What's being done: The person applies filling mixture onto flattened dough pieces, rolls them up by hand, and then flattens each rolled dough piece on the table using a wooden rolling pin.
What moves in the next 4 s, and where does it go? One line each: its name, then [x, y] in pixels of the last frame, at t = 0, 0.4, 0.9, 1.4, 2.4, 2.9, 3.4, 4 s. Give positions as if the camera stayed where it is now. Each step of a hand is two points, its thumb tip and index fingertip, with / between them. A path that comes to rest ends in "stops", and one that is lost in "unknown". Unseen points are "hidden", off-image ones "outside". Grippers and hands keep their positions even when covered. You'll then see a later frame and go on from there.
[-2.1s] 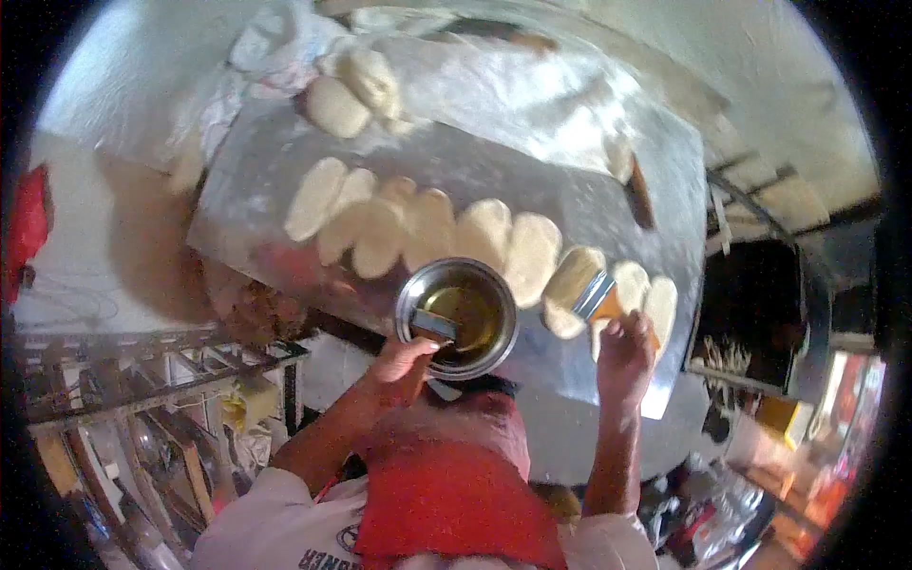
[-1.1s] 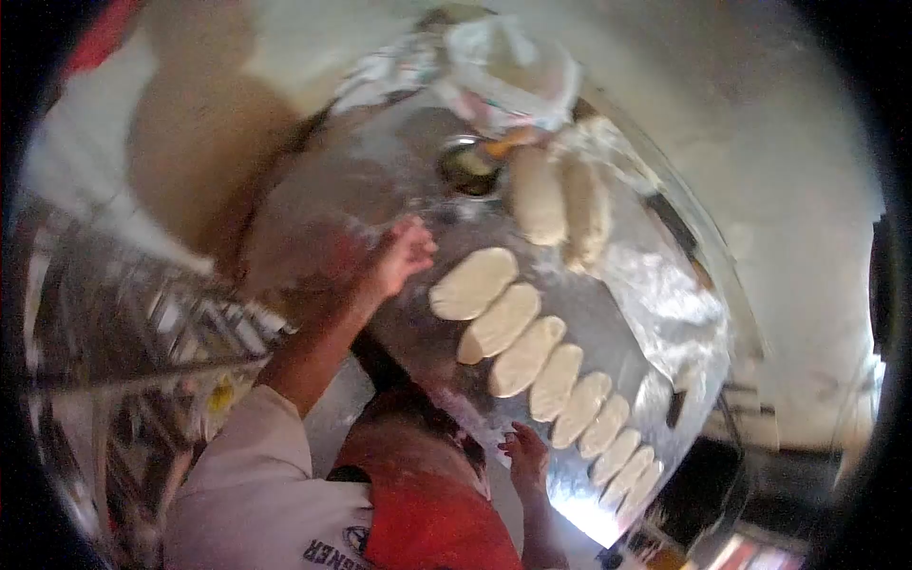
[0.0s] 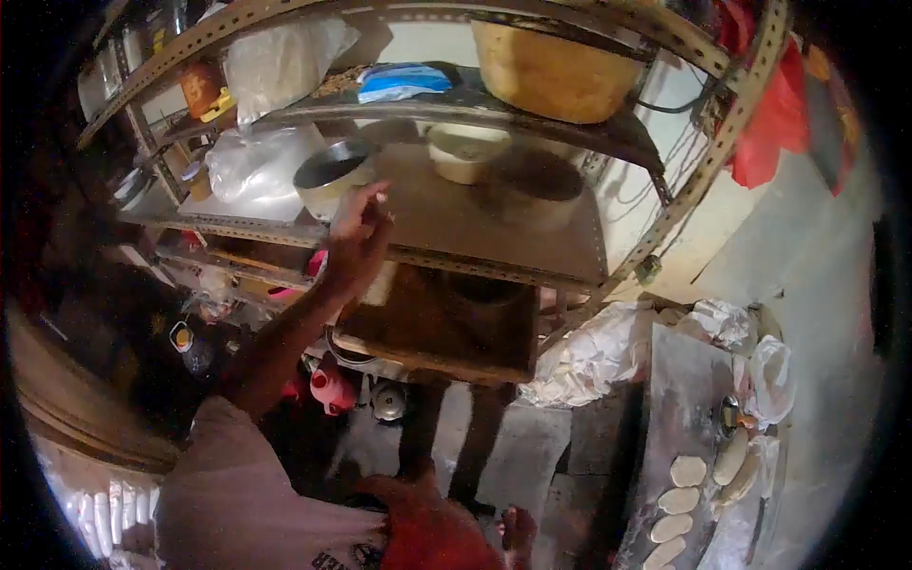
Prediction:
steel bowl of filling: [482, 289] [482, 289] [482, 289] [481, 315] [630, 529] [659, 520] [654, 467] [660, 462]
left hand: [385, 221]/[381, 185] [357, 223]/[349, 183] [481, 306]/[478, 294] [437, 341]/[446, 336] [602, 514]/[613, 490] [644, 511]/[649, 500] [619, 451]/[630, 453] [644, 447]/[643, 442]
right hand: [508, 513]/[507, 508] [529, 496]/[522, 493] [498, 526]/[504, 519] [513, 471]/[511, 460] [608, 557]/[609, 550] [642, 548]/[640, 541] [680, 502]/[675, 503] [689, 463]/[693, 462]

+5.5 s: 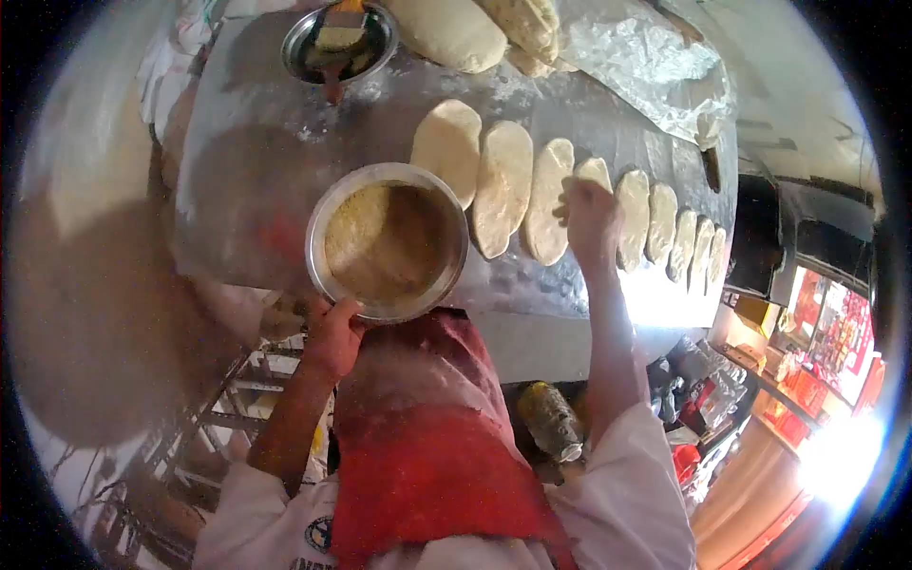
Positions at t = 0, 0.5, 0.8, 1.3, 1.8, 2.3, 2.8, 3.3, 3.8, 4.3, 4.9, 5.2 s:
steel bowl of filling: [386, 242] [517, 258] [511, 265] [476, 260] [571, 247] [526, 243] [618, 284] [636, 270] [614, 286] [630, 281] [668, 277] [672, 283]
small spoon: hidden [515, 271] [549, 246] [600, 210] hidden hidden hidden [684, 236] hidden hidden [703, 250] [704, 263]
left hand: [351, 300]/[350, 275] [485, 306]/[479, 276] [490, 319]/[474, 290] [453, 318]/[431, 283] [543, 287]/[537, 260] [494, 304]/[497, 268] [597, 320]/[580, 296] [619, 315]/[603, 288] [597, 334]/[570, 302] [608, 323]/[591, 294] [647, 314]/[642, 289] [649, 319]/[646, 294]
right hand: [570, 187]/[562, 184] [519, 277]/[518, 264] [583, 233]/[576, 228] [601, 207]/[596, 206] [567, 287]/[564, 269] [639, 218]/[632, 213] [664, 273]/[664, 264] [690, 238]/[684, 237] [658, 213]/[652, 207] [700, 231]/[694, 223] [709, 252]/[703, 247] [717, 250]/[711, 242]

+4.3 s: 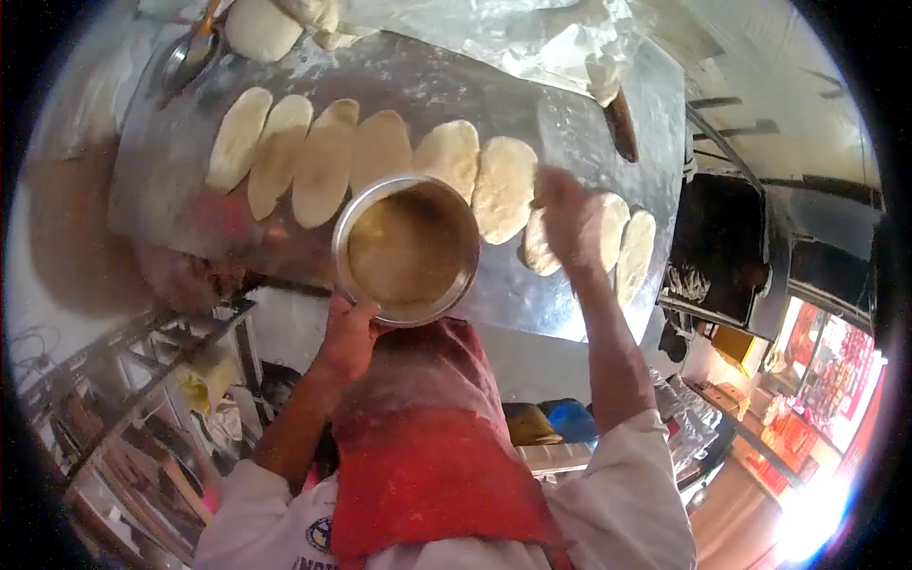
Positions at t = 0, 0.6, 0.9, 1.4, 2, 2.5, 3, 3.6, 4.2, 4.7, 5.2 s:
steel bowl of filling: [406, 249] [477, 250] [482, 258] [551, 266] [519, 263] [536, 272] [588, 290] [498, 276] [261, 240] [165, 138] [165, 138]
small spoon: hidden [571, 223] [574, 241] [578, 272] [625, 270] [653, 269] [572, 314] [652, 280] hidden hidden hidden
left hand: [374, 302]/[367, 266] [439, 299]/[444, 267] [439, 306]/[448, 274] [513, 298]/[514, 272] [476, 305]/[479, 267] [488, 308]/[488, 272] [541, 309]/[540, 291] [446, 318]/[449, 277] [227, 291]/[240, 259] [165, 195]/[177, 184] [464, 275]/[468, 259]
right hand: [543, 186]/[535, 176] [581, 224]/[574, 219] [593, 221]/[590, 213] [593, 275]/[591, 262] [641, 253]/[635, 250] [666, 256]/[661, 250] [581, 314]/[583, 301] [669, 271]/[665, 265] [458, 248]/[461, 225] [387, 292]/[396, 246] [581, 349]/[594, 339]

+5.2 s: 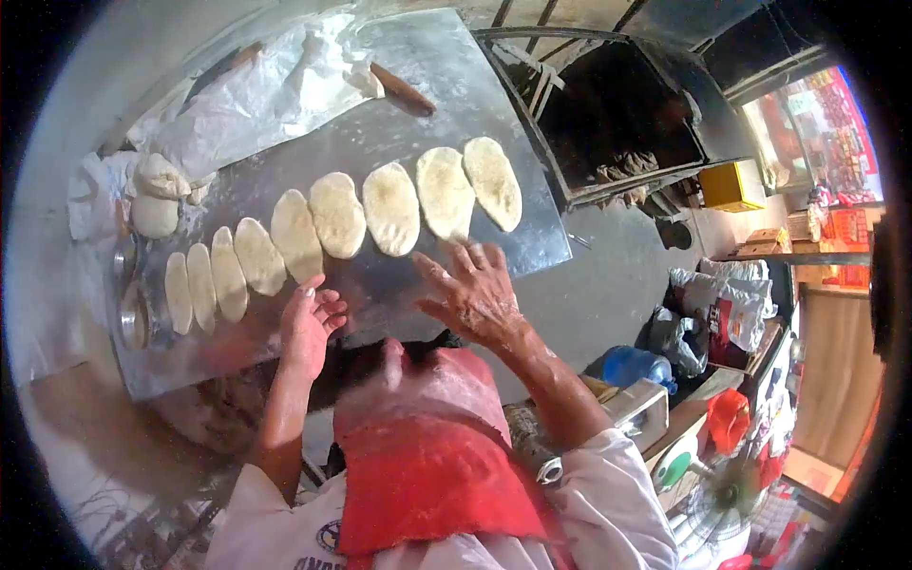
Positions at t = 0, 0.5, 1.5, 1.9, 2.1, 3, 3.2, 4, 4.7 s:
wooden rolling pin: [403, 90] [403, 90] [403, 90] [403, 90] [403, 90] [403, 90] [393, 76] [334, 28] [343, 23]
oval dough piece: [493, 182] [493, 182] [505, 191] [508, 199] [518, 208] [411, 130] stops
left hand: [304, 289]/[317, 278] [444, 158]/[447, 153] [489, 175]/[495, 163] [504, 213]/[515, 205] [510, 218]/[517, 208] [401, 144]/[403, 117] [403, 108]/[412, 86] [373, 55]/[385, 38] [433, 120]/[438, 114]
right hand: [427, 286]/[436, 269] [534, 233]/[527, 237] [515, 225]/[518, 227] [513, 232]/[516, 234] [513, 233]/[515, 236] [525, 219]/[538, 196] [514, 219]/[530, 198] [520, 219]/[530, 198] [497, 230]/[512, 219]

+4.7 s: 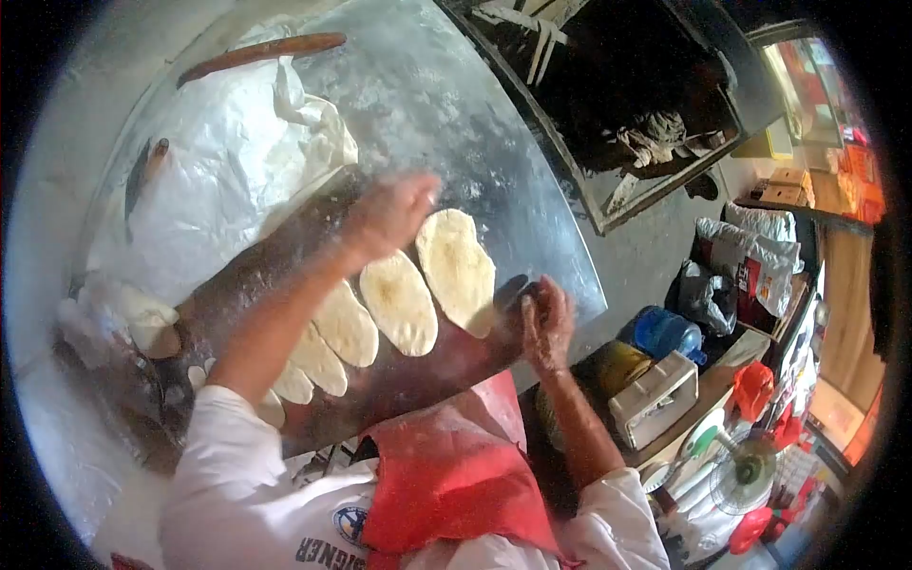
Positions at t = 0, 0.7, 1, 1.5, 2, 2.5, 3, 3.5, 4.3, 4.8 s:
oval dough piece: [390, 201] [390, 201] [390, 201] [390, 201] [390, 201] [390, 201] [403, 194] [389, 170] stops
oval dough piece: [456, 271] [465, 280] [468, 287] [487, 300] [531, 291] [487, 180] [481, 192] stops
oval dough piece: [398, 302] [398, 302] [398, 302] [398, 302] [398, 302] [398, 302] [398, 302] [398, 302] [422, 334] [446, 350]
left hand: [423, 192]/[428, 173] [449, 238]/[452, 226] [457, 264]/[456, 245] [482, 338]/[486, 317] [514, 317]/[517, 275] [493, 204]/[479, 166] [395, 212]/[406, 173] [390, 220]/[385, 183] [415, 334]/[416, 324] [425, 363]/[437, 330]
right hand: [525, 303]/[539, 281] [480, 325]/[489, 321] [486, 325]/[492, 326] [492, 327]/[498, 332] [544, 331]/[534, 309] [556, 352]/[549, 338] [467, 362]/[463, 348] [440, 350]/[454, 335] [442, 355]/[447, 358] [451, 356]/[449, 360]

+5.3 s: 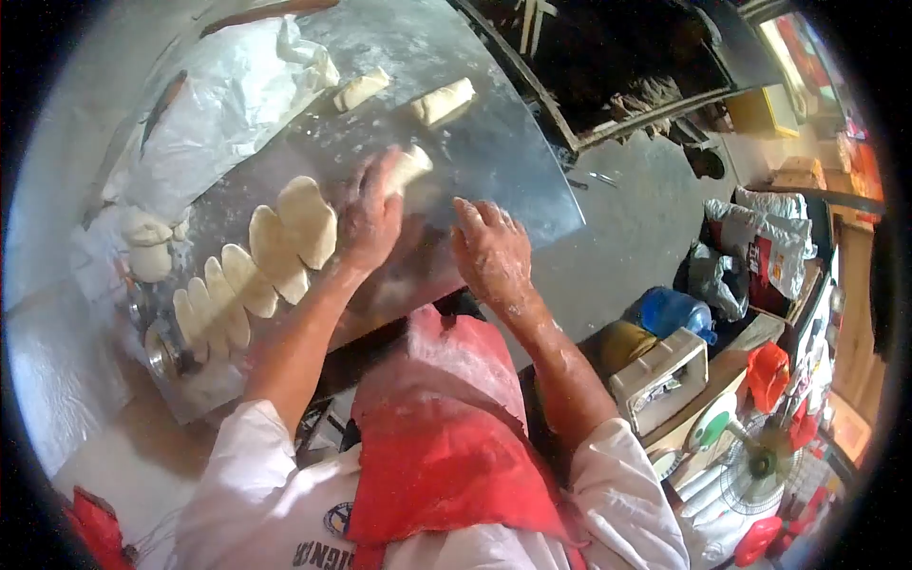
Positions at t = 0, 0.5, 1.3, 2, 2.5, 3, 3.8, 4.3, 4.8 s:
oval dough piece: [405, 168] [407, 168] [377, 140] stops
oval dough piece: [308, 221] [308, 221] [308, 221] [317, 233] [325, 253] [296, 184] [310, 153] stops
left hand: [410, 203]/[402, 160] [398, 188]/[394, 149] [271, 154]/[284, 148] [306, 223]/[305, 207] [315, 244]/[316, 215] [299, 219]/[282, 175] [293, 169]/[280, 140] [267, 223]/[264, 220] [274, 251]/[271, 239]
right hand: [459, 232]/[458, 209] [459, 289]/[459, 275] [331, 268]/[354, 256] [336, 264]/[339, 264] [348, 277]/[350, 279] [341, 260]/[343, 237] [357, 310]/[361, 295] [306, 302]/[322, 291] [308, 294]/[321, 292]

